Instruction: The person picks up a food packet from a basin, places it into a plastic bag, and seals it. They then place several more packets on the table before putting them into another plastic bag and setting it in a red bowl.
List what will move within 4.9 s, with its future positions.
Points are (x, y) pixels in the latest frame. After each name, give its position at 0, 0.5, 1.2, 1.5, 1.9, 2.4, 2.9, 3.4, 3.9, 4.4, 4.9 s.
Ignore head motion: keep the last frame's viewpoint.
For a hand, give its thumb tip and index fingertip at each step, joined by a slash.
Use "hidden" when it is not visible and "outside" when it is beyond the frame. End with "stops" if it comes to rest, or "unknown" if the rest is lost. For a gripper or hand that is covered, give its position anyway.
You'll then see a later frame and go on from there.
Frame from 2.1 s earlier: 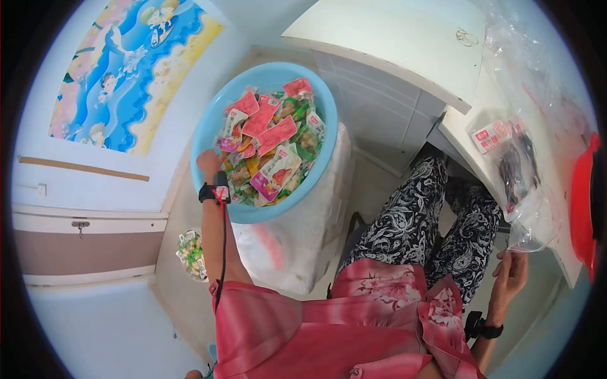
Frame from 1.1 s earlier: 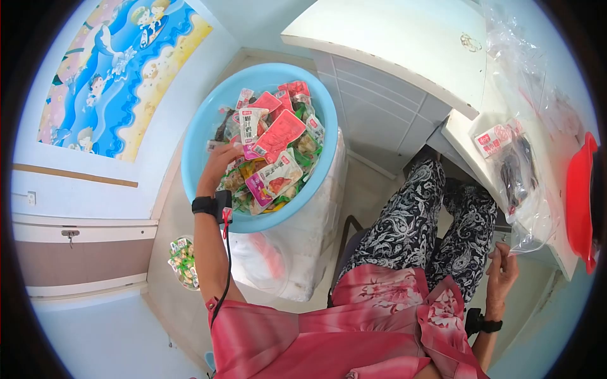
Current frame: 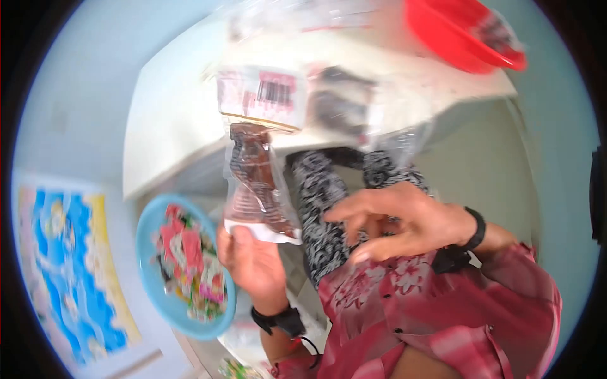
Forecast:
clear zip plastic bag: (365, 109) (365, 109) (373, 89) (377, 84) (375, 85) (364, 80) (363, 84) (359, 90) stops
clear packet of dark meat: (258, 156) (456, 98) (471, 110) (442, 115) (378, 82) (345, 64) stops
clear packet of dark meat: hidden hidden hidden hidden hidden hidden hidden hidden (168, 270) (168, 263) (154, 270)
left hand: (233, 235)/(237, 207) (444, 169)/(433, 139) (422, 102)/(424, 91) (434, 88)/(435, 83) (438, 95)/(444, 84) (425, 102)/(434, 91) (417, 117)/(422, 97) (259, 218)/(252, 209) (172, 288)/(167, 289) (173, 271)/(163, 275) (163, 272)/(165, 277)
right hand: (360, 261)/(335, 219) (473, 149)/(472, 127) (510, 128)/(505, 120) (492, 119)/(482, 116) (437, 73)/(426, 77) (396, 62)/(390, 60) (425, 77)/(416, 60) (454, 136)/(447, 127) (401, 174)/(394, 169) (377, 187)/(372, 181) (363, 203)/(359, 200)

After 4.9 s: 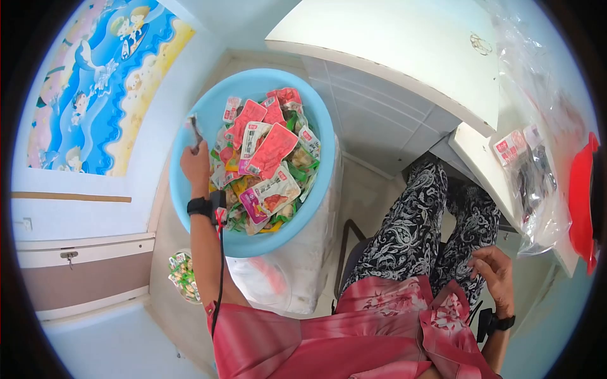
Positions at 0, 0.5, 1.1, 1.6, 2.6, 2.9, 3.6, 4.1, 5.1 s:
clear zip plastic bag: (533, 189) (533, 189) (533, 189) (533, 189) (546, 203) (543, 200) (524, 186) (518, 181) (525, 191)
clear packet of dark meat: (195, 134) (432, 243) (511, 288) (541, 259) (527, 189) (524, 176) stops
left hand: (205, 143)/(201, 149) (423, 270)/(428, 248) (511, 301)/(520, 288) (530, 251)/(541, 241) (549, 251)/(553, 252) (546, 248)/(551, 248) (460, 193)/(465, 185) (231, 128)/(230, 126) (249, 111)/(237, 117)
right hand: (477, 262)/(474, 257) (496, 289)/(499, 268) (523, 307)/(526, 298) (548, 286)/(546, 278) (545, 225)/(541, 217) (542, 213)/(540, 201) (561, 254)/(561, 240) (531, 254)/(528, 249) (511, 264)/(511, 257)

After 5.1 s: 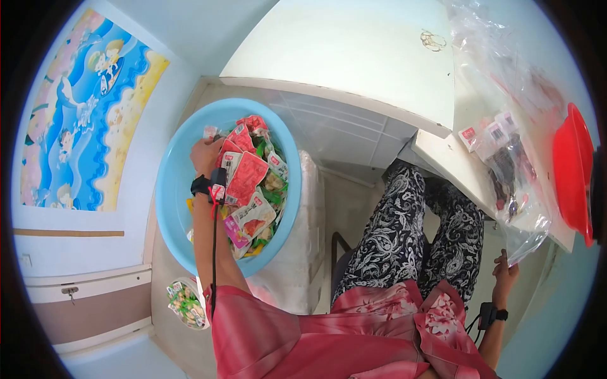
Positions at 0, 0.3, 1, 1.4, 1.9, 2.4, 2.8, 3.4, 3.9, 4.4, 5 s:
clear zip plastic bag: (510, 182) (507, 182) (501, 177) (503, 180) (503, 180) (503, 180) (507, 181) (511, 190) (511, 179) (500, 178) (495, 170)
clear packet of dark meat: (211, 137) (211, 139) (184, 148) (385, 205) (528, 274) (542, 264) (541, 269) (549, 223) (542, 184) stops
left hand: (224, 139)/(214, 145) (224, 141)/(198, 141) (165, 157)/(169, 163) (354, 192)/(353, 185) (528, 255)/(530, 247) (535, 262)/(548, 239) (527, 244)/(531, 242) (533, 245)/(539, 244) (526, 246)/(537, 246) (508, 255)/(521, 239) (512, 219)/(526, 215)
right hand: (504, 256)/(503, 250) (504, 261)/(503, 254) (501, 255)/(499, 250) (492, 285)/(494, 262) (529, 295)/(530, 279) (542, 284)/(538, 281) (544, 283)/(537, 285) (553, 237)/(544, 244) (548, 200)/(541, 199) (550, 229)/(550, 215) (544, 204)/(548, 192)

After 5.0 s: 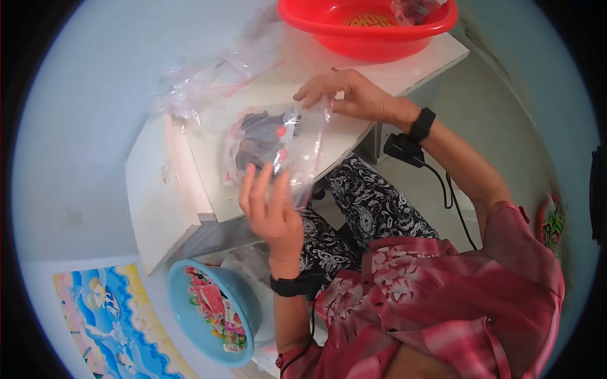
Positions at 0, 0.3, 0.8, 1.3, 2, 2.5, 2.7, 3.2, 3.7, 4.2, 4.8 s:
clear zip plastic bag: (278, 147) (206, 123) (207, 131) (206, 133) (207, 127) (216, 124) (214, 130) (211, 131) (204, 125) (215, 128) (229, 135)
left hand: (280, 188)/(283, 169) (158, 164)/(159, 145) (140, 174)/(152, 157) (125, 176)/(137, 159) (121, 175)/(119, 159) (176, 169)/(173, 158) (168, 169)/(167, 163) (153, 170)/(155, 161) (158, 170)/(161, 162) (164, 168)/(166, 164) (174, 171)/(177, 155)
right hand: (322, 106)/(303, 101) (222, 66)/(228, 58) (190, 88)/(193, 80) (193, 94)/(198, 97) (179, 60)/(179, 68) (192, 82)/(193, 82) (217, 116)/(212, 107) (204, 92)/(202, 90) (211, 96)/(217, 101) (212, 89)/(229, 101) (226, 103)/(227, 97)

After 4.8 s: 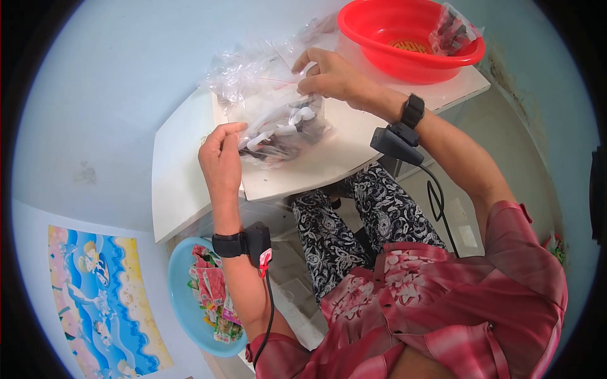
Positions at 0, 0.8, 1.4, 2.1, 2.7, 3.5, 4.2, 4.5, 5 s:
clear zip plastic bag: (280, 123) (277, 124) (282, 117) (283, 121) (301, 117) (439, 36) (440, 40) (432, 37) (432, 37)
left hand: (233, 135)/(237, 123) (250, 130)/(239, 120) (253, 121)/(251, 112) (257, 121)/(255, 114) (257, 113)/(256, 103) (278, 138)/(266, 121) (282, 157)/(274, 141) (281, 160)/(285, 154) (251, 216)/(249, 206)
right hand: (300, 88)/(299, 84) (293, 93)/(291, 88) (304, 101)/(292, 80) (295, 121)/(263, 90) (300, 104)/(306, 87) (440, 17)/(450, 18) (448, 18)/(452, 14) (426, 12)/(425, 15) (333, 218)/(325, 216)

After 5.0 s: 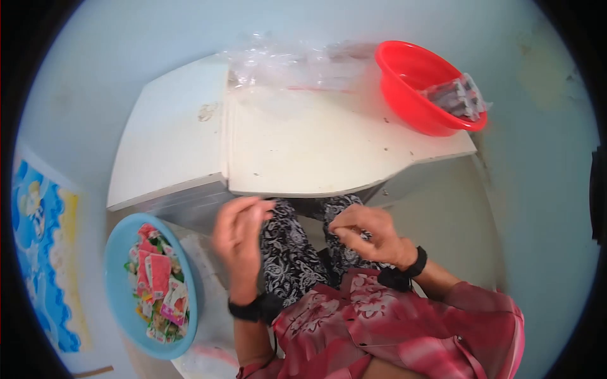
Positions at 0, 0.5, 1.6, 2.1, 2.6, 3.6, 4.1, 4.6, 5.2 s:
flat pink snack packet: (160, 273) (160, 273) (160, 273) (160, 273) (160, 273) (160, 273) (160, 273) (158, 272) (148, 277)
left hand: (254, 210)/(254, 198) (124, 303)/(124, 265) (183, 212)/(190, 193) (220, 241)/(228, 206) (304, 253)/(287, 227) (292, 237)/(290, 228) (284, 267)/(284, 263) (145, 294)/(140, 292) (146, 290)/(143, 288)
right hand: (340, 231)/(334, 227) (337, 275)/(333, 271) (361, 224)/(374, 197) (500, 272)/(495, 214) (511, 268)/(510, 239) (340, 204)/(330, 195) (332, 169)/(327, 166) stops

